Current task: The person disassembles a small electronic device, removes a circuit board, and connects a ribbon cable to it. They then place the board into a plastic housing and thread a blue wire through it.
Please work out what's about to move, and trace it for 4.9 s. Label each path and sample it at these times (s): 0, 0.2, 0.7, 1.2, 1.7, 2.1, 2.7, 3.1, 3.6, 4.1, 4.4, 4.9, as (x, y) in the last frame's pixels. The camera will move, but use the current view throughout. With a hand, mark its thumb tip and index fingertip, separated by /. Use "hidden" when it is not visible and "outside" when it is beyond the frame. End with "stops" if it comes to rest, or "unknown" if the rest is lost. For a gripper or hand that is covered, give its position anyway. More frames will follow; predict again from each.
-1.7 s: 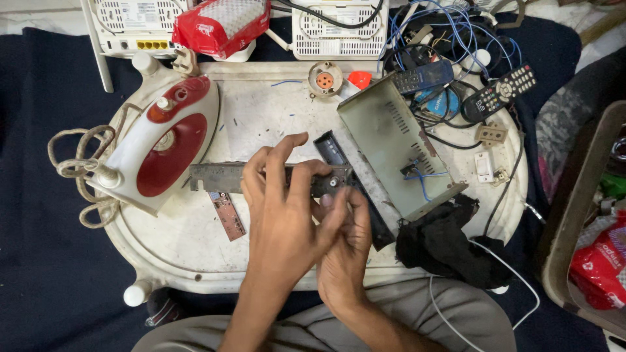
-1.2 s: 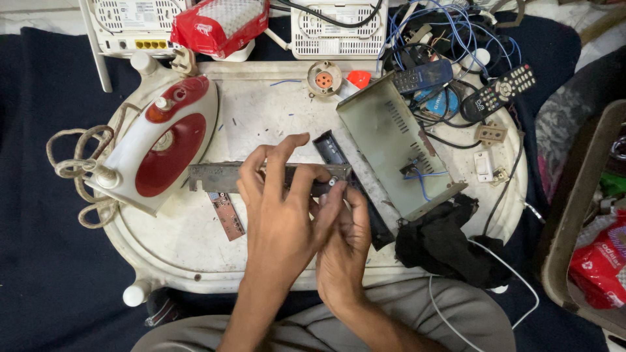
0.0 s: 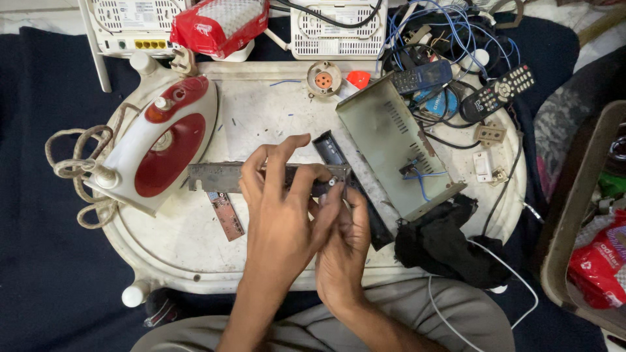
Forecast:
left hand: (337, 194)/(326, 174) (337, 204)/(331, 175) (341, 196)/(321, 175) (336, 193)/(327, 174) (335, 199)/(332, 174) (336, 192)/(328, 159) (332, 200)/(326, 157) (332, 198)/(328, 162) (336, 193)/(328, 165) (334, 198)/(334, 168) (336, 193)/(329, 165) (337, 191)/(326, 165)

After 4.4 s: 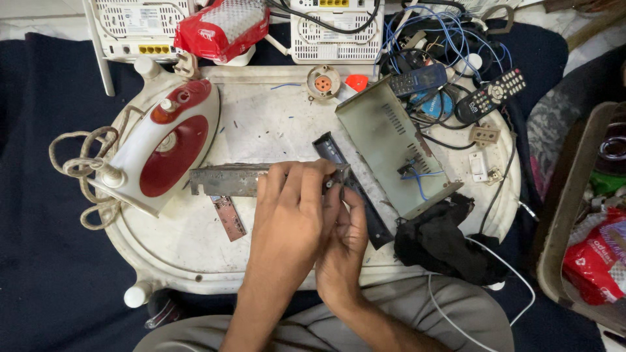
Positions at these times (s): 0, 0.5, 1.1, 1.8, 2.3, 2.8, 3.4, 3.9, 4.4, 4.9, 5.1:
left hand: (337, 193)/(330, 165) (338, 191)/(327, 165) (330, 200)/(332, 167) (331, 199)/(323, 165) (328, 197)/(322, 166) (325, 194)/(323, 165) (326, 198)/(320, 167) (326, 197)/(320, 166) (327, 196)/(323, 167) (329, 197)/(321, 164) (331, 199)/(316, 165)

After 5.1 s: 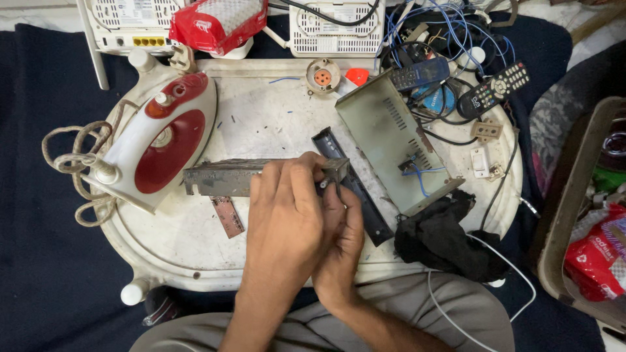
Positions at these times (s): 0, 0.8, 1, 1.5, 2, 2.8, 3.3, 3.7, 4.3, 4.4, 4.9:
right hand: (318, 213)/(330, 189) (310, 217)/(328, 190) (315, 213)/(330, 185) (308, 220)/(332, 188) (316, 217)/(337, 185) (313, 216)/(330, 187) (317, 210)/(323, 190) (309, 218)/(334, 185) (310, 216)/(325, 190) (318, 213)/(327, 188) (310, 219)/(330, 187)

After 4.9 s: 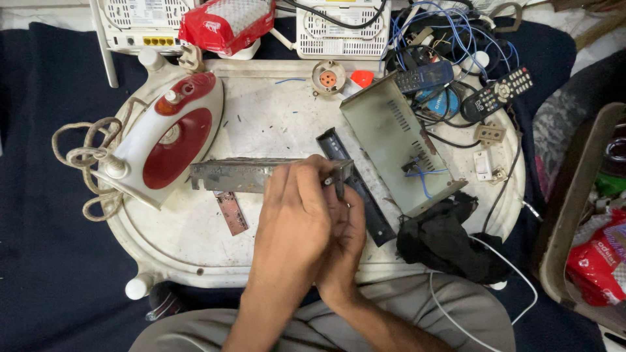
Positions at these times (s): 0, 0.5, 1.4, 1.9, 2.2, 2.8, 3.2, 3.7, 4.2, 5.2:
left hand: (328, 193)/(323, 166) (332, 193)/(324, 167) (329, 190)/(317, 163) (329, 190)/(321, 166) (325, 196)/(320, 169) (261, 249)/(265, 243) (256, 246)/(258, 244) (255, 255)/(256, 248) (277, 234)/(277, 227) (307, 191)/(312, 180)
right hand: (312, 218)/(332, 187) (314, 214)/(336, 187) (311, 214)/(333, 183) (313, 216)/(331, 185) (321, 207)/(333, 183) (338, 189)/(343, 179) (335, 189)/(340, 179) (335, 190)/(342, 179) (338, 190)/(333, 175) (332, 192)/(327, 189)

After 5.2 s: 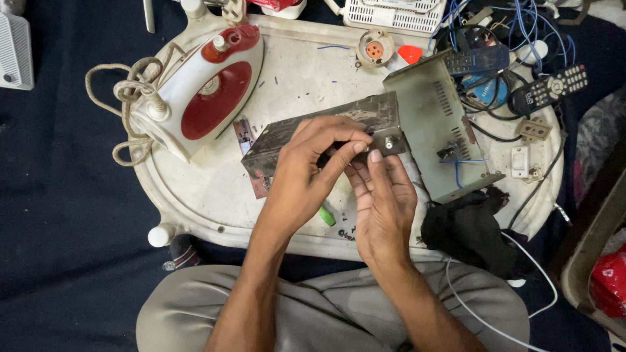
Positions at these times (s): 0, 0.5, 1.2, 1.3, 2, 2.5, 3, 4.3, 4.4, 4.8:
left hand: (359, 147)/(365, 137) (364, 158)/(368, 137) (368, 157)/(370, 129) (367, 156)/(366, 130) (369, 148)/(374, 110) (370, 156)/(364, 127) (371, 149)/(364, 126) (373, 154)/(362, 128) (370, 153)/(365, 130) (368, 154)/(367, 130)
right hand: (378, 155)/(371, 153) (379, 159)/(376, 159) (383, 158)/(373, 150) (385, 155)/(372, 152) (387, 157)/(374, 151) (392, 158)/(380, 148) stops

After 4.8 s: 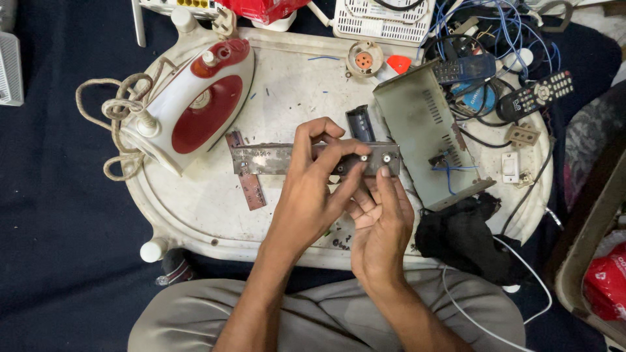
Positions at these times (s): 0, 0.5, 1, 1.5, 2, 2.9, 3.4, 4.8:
left hand: (362, 170)/(360, 146) (367, 172)/(354, 143) (364, 170)/(358, 148) (368, 173)/(354, 145) (366, 168)/(356, 146) (367, 176)/(363, 134) (367, 169)/(359, 128) (363, 170)/(359, 134)

